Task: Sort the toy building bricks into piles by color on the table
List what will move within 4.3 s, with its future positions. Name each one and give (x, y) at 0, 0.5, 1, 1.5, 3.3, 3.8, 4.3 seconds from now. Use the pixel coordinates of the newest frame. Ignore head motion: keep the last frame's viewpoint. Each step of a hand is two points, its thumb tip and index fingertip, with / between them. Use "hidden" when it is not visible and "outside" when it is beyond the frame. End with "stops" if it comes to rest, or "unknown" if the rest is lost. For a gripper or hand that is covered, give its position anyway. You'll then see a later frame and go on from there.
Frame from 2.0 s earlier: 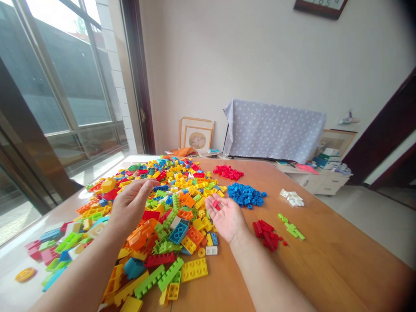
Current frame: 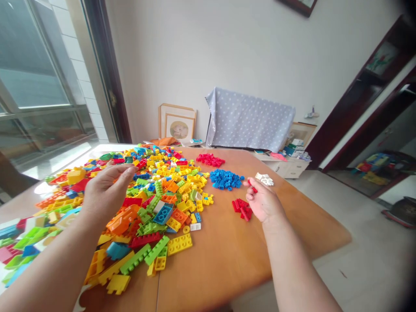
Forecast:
handful of small red bricks: (252, 187) (260, 204) (259, 206) (248, 210) hidden hidden hidden
right hand: (250, 180)/(251, 180) (264, 197)/(261, 196) (260, 201)/(260, 201) (248, 203)/(248, 205) (258, 189)/(252, 187) (266, 190)/(261, 188) (259, 215)/(256, 213)

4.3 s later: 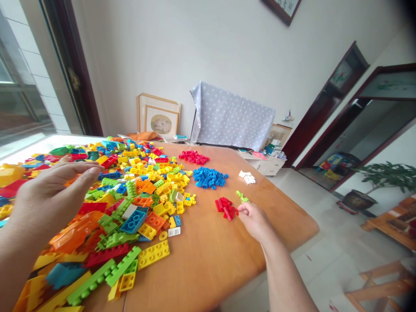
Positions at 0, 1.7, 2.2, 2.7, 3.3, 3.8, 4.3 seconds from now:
left hand: (99, 174)/(97, 172) (95, 173)/(95, 170) (54, 160)/(63, 160) outside outside outside outside
right hand: (242, 214)/(239, 212) (242, 208)/(239, 204) (213, 204)/(211, 202) (106, 276)/(98, 282) outside outside outside

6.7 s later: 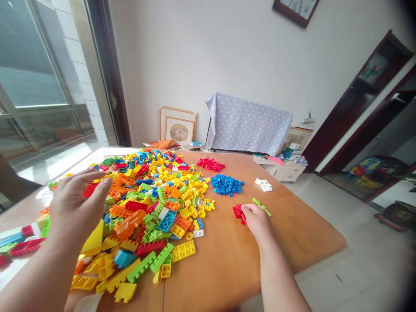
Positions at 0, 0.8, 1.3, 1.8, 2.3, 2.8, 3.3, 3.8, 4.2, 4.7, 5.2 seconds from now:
small red brick: hidden hidden hidden hidden hidden hidden hidden (142, 250) (150, 236) (210, 205) hidden
left hand: (111, 181)/(105, 175) (101, 180)/(96, 174) (116, 185)/(113, 180) (153, 227)/(161, 208) (146, 213)/(152, 203) (136, 202)/(140, 198) (132, 201)/(136, 193) (129, 200)/(133, 192) (131, 200)/(134, 192) (132, 201)/(133, 193) (127, 200)/(132, 197)
right hand: (244, 207)/(241, 213) (235, 216)/(231, 216) (220, 215)/(216, 211) (192, 209)/(185, 206) (197, 208)/(193, 210) (160, 238)/(161, 229) (163, 222)/(167, 214) (168, 206)/(172, 201) (156, 235)/(159, 236) (213, 209)/(215, 214) (212, 208)/(213, 211)

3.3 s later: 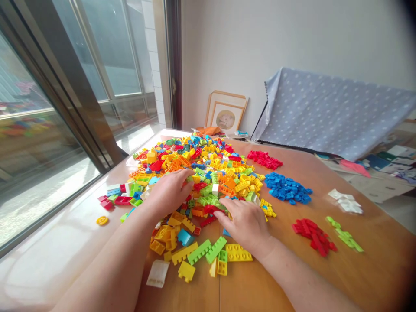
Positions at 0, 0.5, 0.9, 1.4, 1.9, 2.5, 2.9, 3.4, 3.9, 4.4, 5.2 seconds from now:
small red brick: hidden (197, 231) (204, 221) (273, 209) hidden hidden hidden hidden hidden hidden hidden
left hand: (193, 183)/(195, 175) (190, 181)/(192, 173) (192, 182)/(193, 173) (192, 182)/(192, 175) (189, 181)/(192, 178) (181, 176)/(185, 177) (180, 178)/(183, 178) (182, 178)/(186, 179) (186, 178)/(190, 178) (185, 176)/(189, 177) (195, 190)/(196, 190)
right hand: (219, 212)/(221, 204) (223, 195)/(227, 192) (211, 222)/(213, 224) (277, 215)/(278, 221) (277, 213)/(274, 216) (198, 204)/(197, 207) (187, 201)/(192, 203) (217, 198)/(213, 192) (199, 187)/(199, 175) (217, 220)/(204, 216) (212, 199)/(210, 203)

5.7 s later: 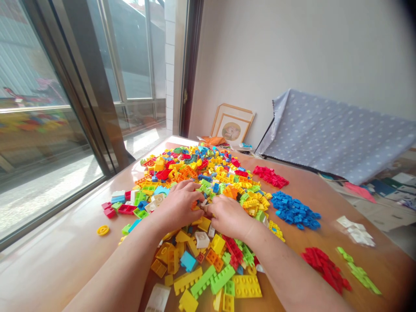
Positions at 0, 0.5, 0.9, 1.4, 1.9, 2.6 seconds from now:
thin red brick: hidden (209, 214) (265, 218) hidden hidden hidden
left hand: (200, 212)/(204, 204) (201, 212)/(205, 203) (204, 210)/(204, 202) (208, 208)/(203, 198) (209, 210)/(206, 204) (209, 214)/(213, 207)
right hand: (214, 216)/(210, 217) (218, 213)/(218, 215) (263, 223)/(261, 218) unknown

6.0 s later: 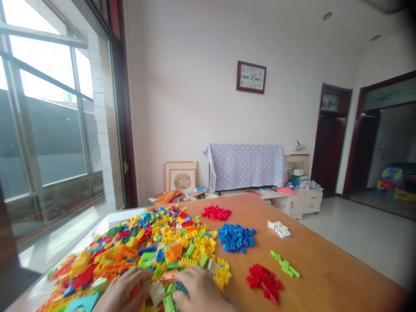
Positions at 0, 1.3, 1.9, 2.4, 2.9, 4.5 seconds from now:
right hand: (175, 299)/(171, 279) (187, 287)/(182, 278) (176, 262)/(172, 252) (163, 250)/(162, 252) (163, 280)/(155, 283) (150, 291)/(145, 291)

